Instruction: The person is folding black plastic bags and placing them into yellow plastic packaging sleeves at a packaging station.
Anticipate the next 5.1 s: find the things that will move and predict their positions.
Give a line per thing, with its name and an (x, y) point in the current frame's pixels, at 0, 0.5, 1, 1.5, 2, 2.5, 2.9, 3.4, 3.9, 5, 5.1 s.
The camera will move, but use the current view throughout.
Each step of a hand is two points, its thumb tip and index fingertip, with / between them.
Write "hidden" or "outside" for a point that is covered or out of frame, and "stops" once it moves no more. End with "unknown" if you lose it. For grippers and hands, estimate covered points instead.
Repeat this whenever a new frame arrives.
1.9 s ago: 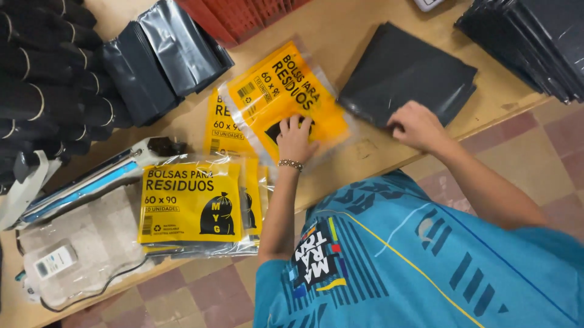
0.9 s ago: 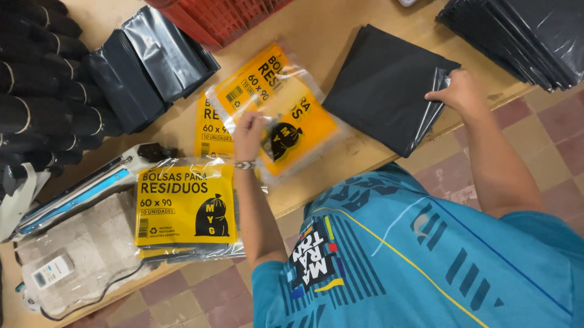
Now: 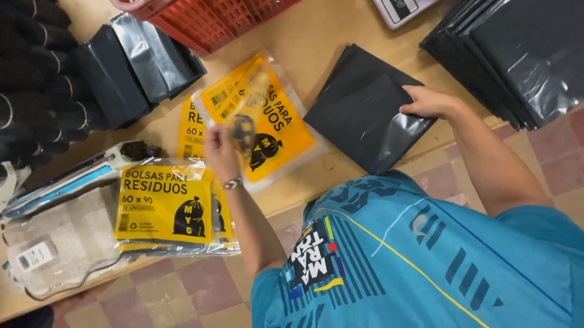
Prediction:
folded black plastic bags: (374, 113) (367, 109) (351, 124) (325, 153) (301, 159) (301, 159) hidden hidden hidden hidden hidden
folded black plastic bags: (345, 66) (345, 66) (345, 66) (345, 66) (345, 66) (345, 66) (345, 66) (345, 66) (368, 112) (377, 123) (381, 123)
yellow printed packaging sleeve: (242, 105) (239, 130) (231, 129) (231, 128) (223, 127) (226, 123) (277, 159) (189, 178) (160, 219) (160, 212) (160, 212)
yellow printed packaging sleeve: (274, 128) (274, 128) (274, 128) (274, 128) (274, 128) (274, 128) (274, 128) (274, 128) (274, 128) (205, 136) (211, 134)
left hand: (225, 131)/(226, 129) (293, 141)/(278, 135) (278, 133)/(277, 136) (277, 133)/(274, 130) (259, 172)/(244, 169) (253, 179)/(245, 170) (288, 223)/(285, 215) (171, 213)/(168, 203) (207, 222)/(192, 215) (298, 132)/(296, 134) (304, 131)/(304, 134)
right hand: (399, 109)/(399, 91) (408, 107)/(406, 97) (383, 124)/(377, 112) (336, 149)/(327, 139) (278, 97)/(285, 90) (279, 105)/(282, 100) (336, 171)/(344, 171) (308, 129)/(302, 121) (381, 112)/(410, 84) (406, 123)/(410, 112) (414, 126)/(415, 112)

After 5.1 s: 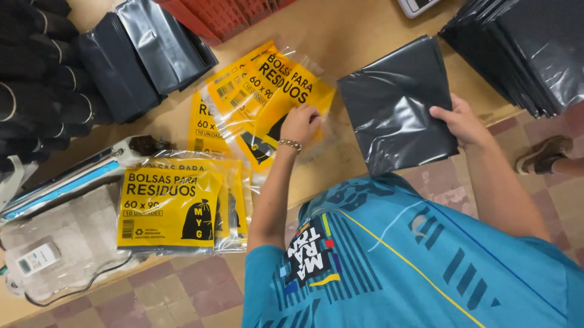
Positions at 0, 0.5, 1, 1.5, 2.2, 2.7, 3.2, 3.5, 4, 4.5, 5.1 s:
folded black plastic bags: (398, 107) (367, 138) (324, 154) hidden hidden hidden hidden hidden hidden hidden hidden
yellow printed packaging sleeve: (283, 96) (289, 91) (278, 103) (308, 141) (211, 220) (155, 219) (177, 205) (182, 210) (187, 207) (187, 213) (209, 245)
stack of filled yellow packages: (187, 204) (187, 204) (187, 204) (187, 204) (187, 204) (187, 204) (187, 204) (187, 204) (187, 204) (197, 215) (211, 245)
left hand: (317, 119)/(316, 122) (331, 103)/(317, 98) (284, 130)/(283, 121) (306, 209)/(304, 203) (240, 157)/(218, 129) (140, 209)/(135, 204) (145, 204)/(137, 201) (160, 212)/(153, 207) (159, 209)/(144, 203) (183, 241)/(185, 249) (219, 264)/(225, 248)
right hand: (430, 109)/(430, 96) (386, 135)/(388, 132) (335, 91)/(343, 83) (365, 168)/(378, 169) (231, 253)/(252, 254) (215, 192)/(213, 196) (227, 198)/(242, 204) (216, 209)/(238, 205) (205, 157)/(204, 145) (184, 205)/(191, 189) (200, 236)/(196, 211)

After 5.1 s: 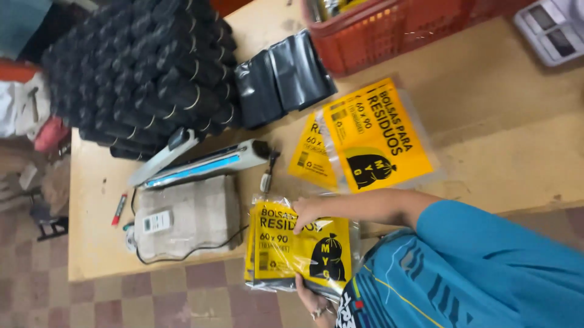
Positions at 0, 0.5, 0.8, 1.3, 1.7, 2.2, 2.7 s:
yellow printed packaging sleeve: (301, 244) (370, 211) (415, 64) outside outside stops
stack of filled yellow packages: (297, 250) (355, 212) (406, 68) outside outside stops
left hand: (296, 273)/(302, 261) (336, 227)/(323, 217) (323, 91)/(318, 88) (349, 8)/(339, 14) (421, 32)/(409, 9) outside/(571, 67) outside/(562, 91)
right hand: (293, 235)/(291, 213) (364, 187)/(337, 183) (437, 39)/(414, 20) outside outside outside outside

